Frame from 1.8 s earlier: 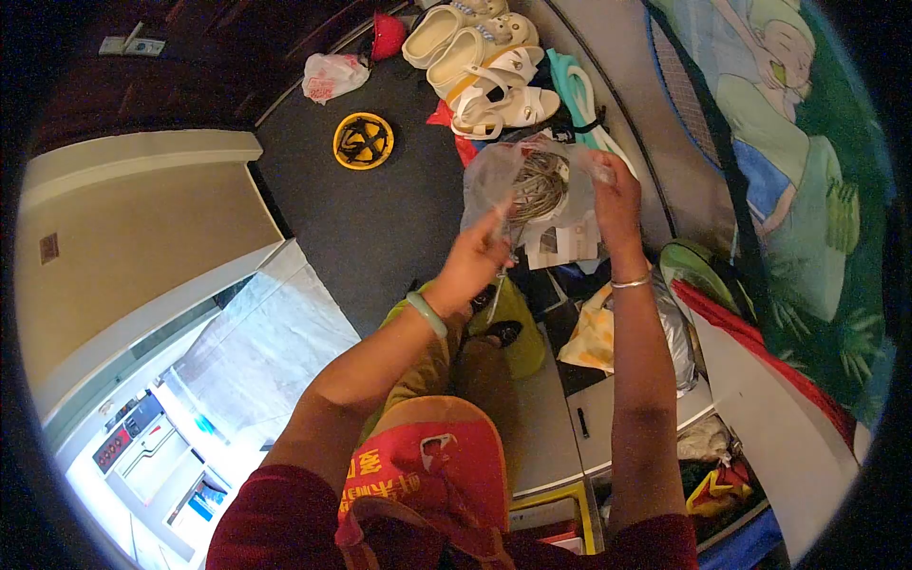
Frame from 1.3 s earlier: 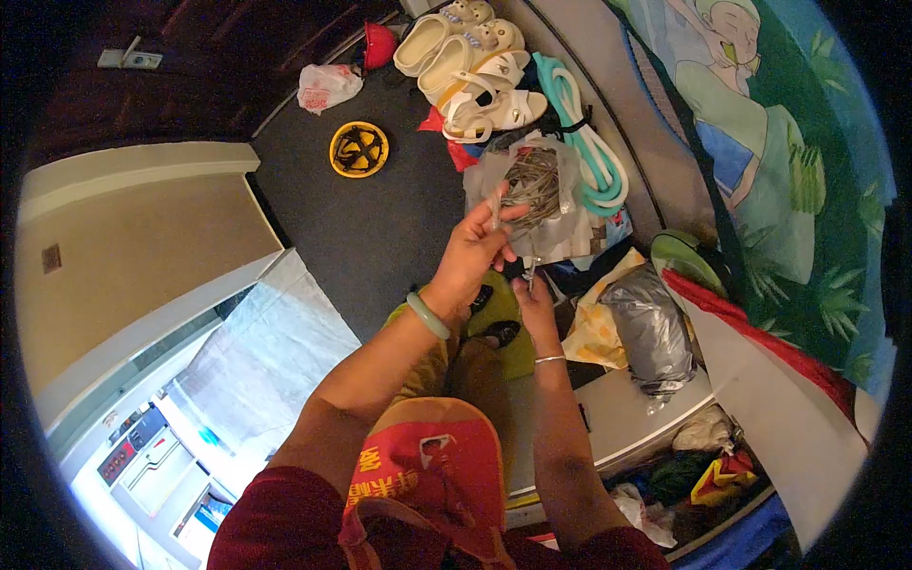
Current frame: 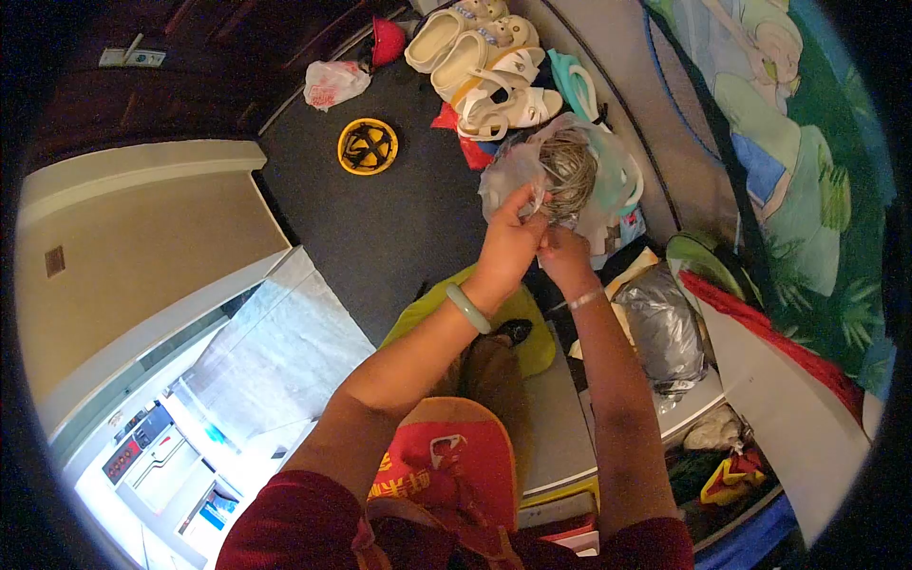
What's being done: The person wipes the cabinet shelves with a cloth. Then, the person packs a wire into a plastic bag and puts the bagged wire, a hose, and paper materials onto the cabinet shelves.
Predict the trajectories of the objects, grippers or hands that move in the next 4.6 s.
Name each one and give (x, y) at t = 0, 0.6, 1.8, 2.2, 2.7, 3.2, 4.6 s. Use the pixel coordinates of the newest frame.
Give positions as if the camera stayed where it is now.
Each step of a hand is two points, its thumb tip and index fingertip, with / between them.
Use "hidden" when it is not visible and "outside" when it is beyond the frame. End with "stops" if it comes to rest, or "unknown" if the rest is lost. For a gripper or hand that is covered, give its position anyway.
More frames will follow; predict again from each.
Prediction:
clear plastic bag: (556, 185) (556, 186) (565, 192) (559, 192) (552, 319) outside hidden
coil of gray wire: (566, 174) (573, 168) (574, 178) (575, 183) (581, 291) outside hidden
left hand: (548, 213)/(552, 193) (554, 220)/(557, 198) (560, 226)/(565, 209) (559, 236)/(561, 213) (577, 353)/(602, 340) outside unknown
right hand: (531, 244)/(533, 237) (609, 188)/(635, 172) (534, 243)/(540, 230) (608, 196)/(615, 188) (594, 352)/(590, 336) outside unknown

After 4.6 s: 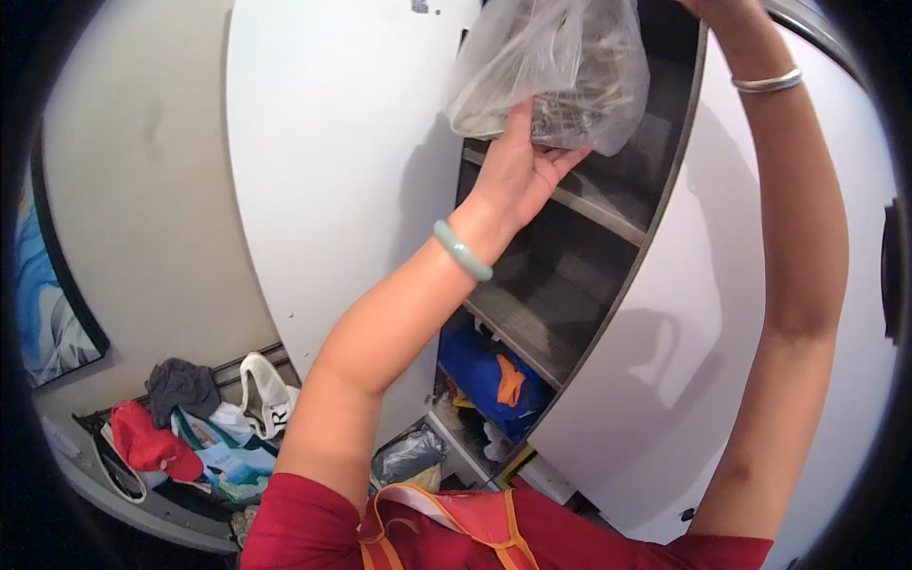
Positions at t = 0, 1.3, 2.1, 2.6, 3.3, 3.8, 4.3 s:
clear plastic bag: (553, 74) (596, 137) (588, 128) hidden hidden hidden hidden
left hand: (523, 95)/(559, 96) (554, 164)/(555, 144) (535, 157)/(538, 126) unknown
right hand: outside (580, 150)/(583, 139) (550, 139)/(556, 126) unknown

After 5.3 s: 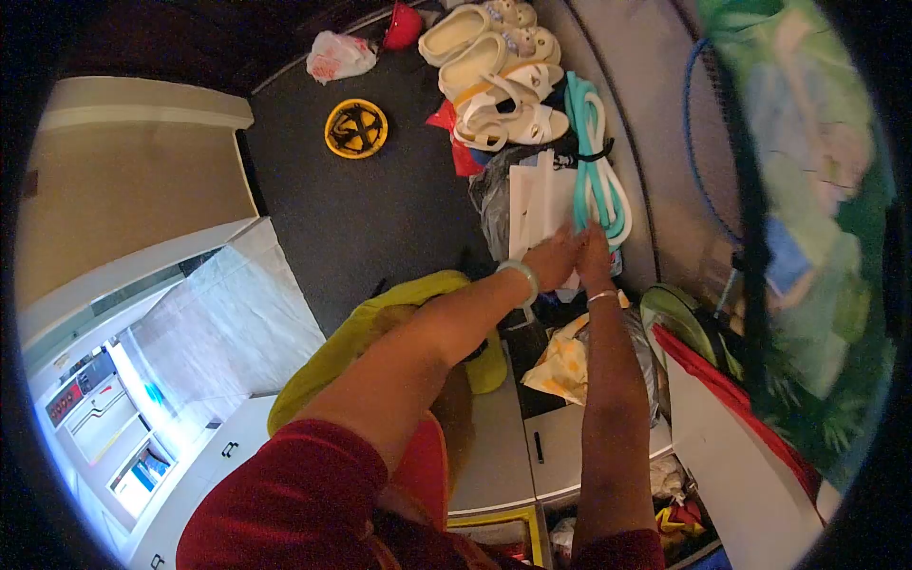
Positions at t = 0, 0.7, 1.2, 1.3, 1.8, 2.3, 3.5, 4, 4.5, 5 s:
teal and white coiled hose: (597, 160) (593, 210) (589, 462) (599, 512) hidden hidden hidden hidden hidden hidden
left hand: (567, 264)/(582, 231) (603, 279)/(567, 249) (548, 526)/(557, 501) (545, 558)/(556, 535) unknown
right hand: (579, 229)/(579, 219) (571, 298)/(587, 284) (498, 563)/(516, 542) outside unknown

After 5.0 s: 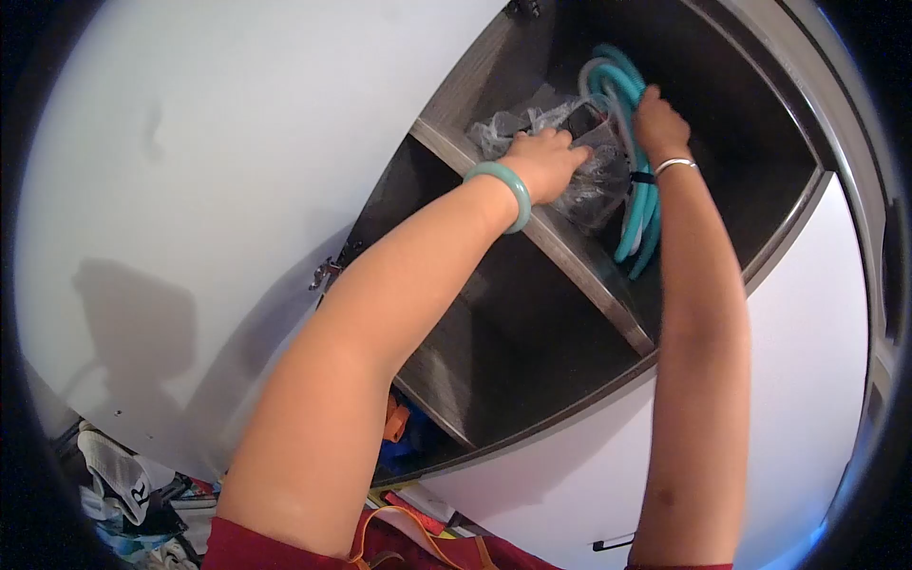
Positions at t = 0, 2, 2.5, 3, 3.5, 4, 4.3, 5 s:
teal and white coiled hose: (634, 160) hidden hidden hidden hidden hidden hidden (622, 181)

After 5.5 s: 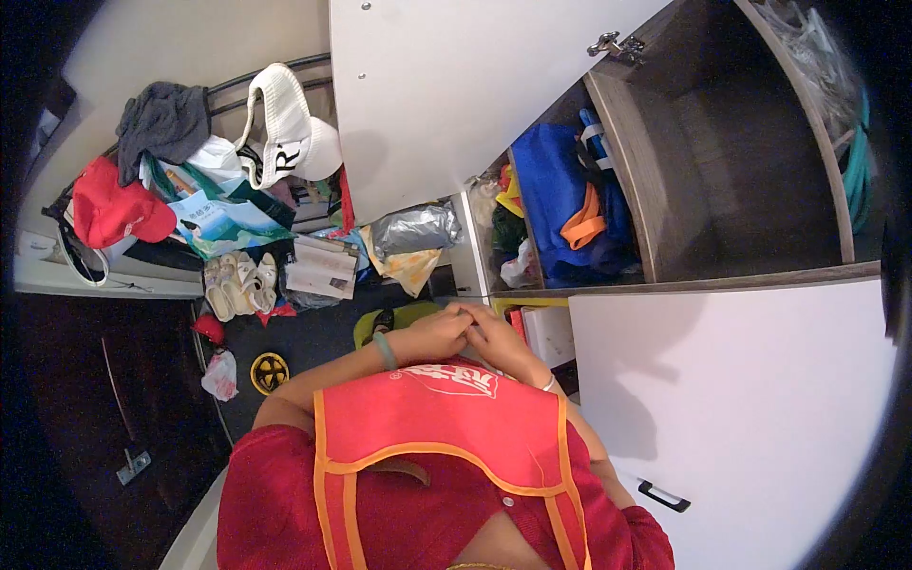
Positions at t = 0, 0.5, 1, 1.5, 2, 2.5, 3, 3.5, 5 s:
white and light blue printed bag: hidden hidden (591, 144) (595, 162) (586, 184) (594, 185) (572, 185) (537, 193) (518, 203)
green and blue printed bag: hidden hidden hidden hidden hidden hidden hidden (604, 140) (579, 151)
left hand: (467, 339)/(471, 325) (567, 250)/(573, 207) (619, 182)/(609, 183) (607, 176)/(603, 174) (560, 193)/(560, 197) (597, 195)/(590, 205) (542, 213)/(542, 208) (511, 222)/(514, 221) (495, 208)/(508, 216)
right hand: (470, 328)/(462, 306) (585, 234)/(608, 211) (609, 205)/(632, 203) (596, 205)/(610, 197) (556, 247)/(572, 224) (582, 243)/(596, 224) (590, 240)/(594, 221) (595, 233)/(631, 215) (567, 224)/(586, 211)

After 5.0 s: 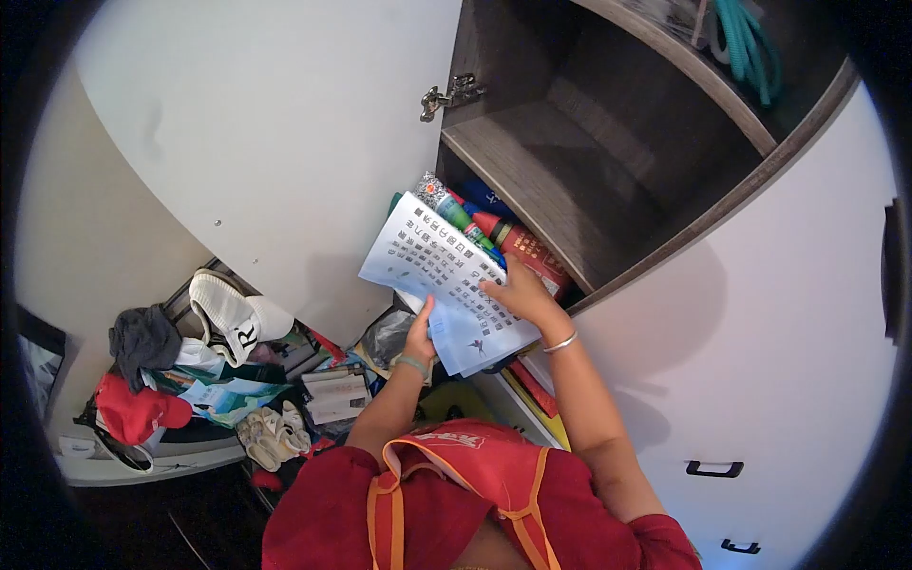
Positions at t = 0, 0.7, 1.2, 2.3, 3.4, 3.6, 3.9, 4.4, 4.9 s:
white and light blue printed bag: (445, 282) (477, 250) (454, 252) (449, 330) (462, 232) (470, 227) (489, 190) (471, 116) (444, 180)
dark teal tote bag: hidden (469, 185) (453, 227) (434, 267) (493, 165) (502, 167) (526, 148) (632, 181) (632, 181)
green and blue printed bag: (459, 217) (501, 178) (463, 198) (493, 220) (599, 184) stops
left hand: (429, 296)/(447, 294) (470, 219)/(487, 224) (469, 242)/(474, 236) (417, 308)/(419, 296) (477, 220)/(480, 202) (502, 219)/(501, 200) (527, 231)/(527, 212) (465, 209)/(448, 163) (367, 232)/(374, 201)
right hand: (485, 285)/(502, 260) (538, 281)/(548, 259) (532, 285)/(526, 246) (540, 259)/(544, 246) (569, 256)/(565, 242) (539, 269)/(568, 229) (535, 219)/(549, 193) (599, 197)/(580, 189) (556, 245)/(550, 220)

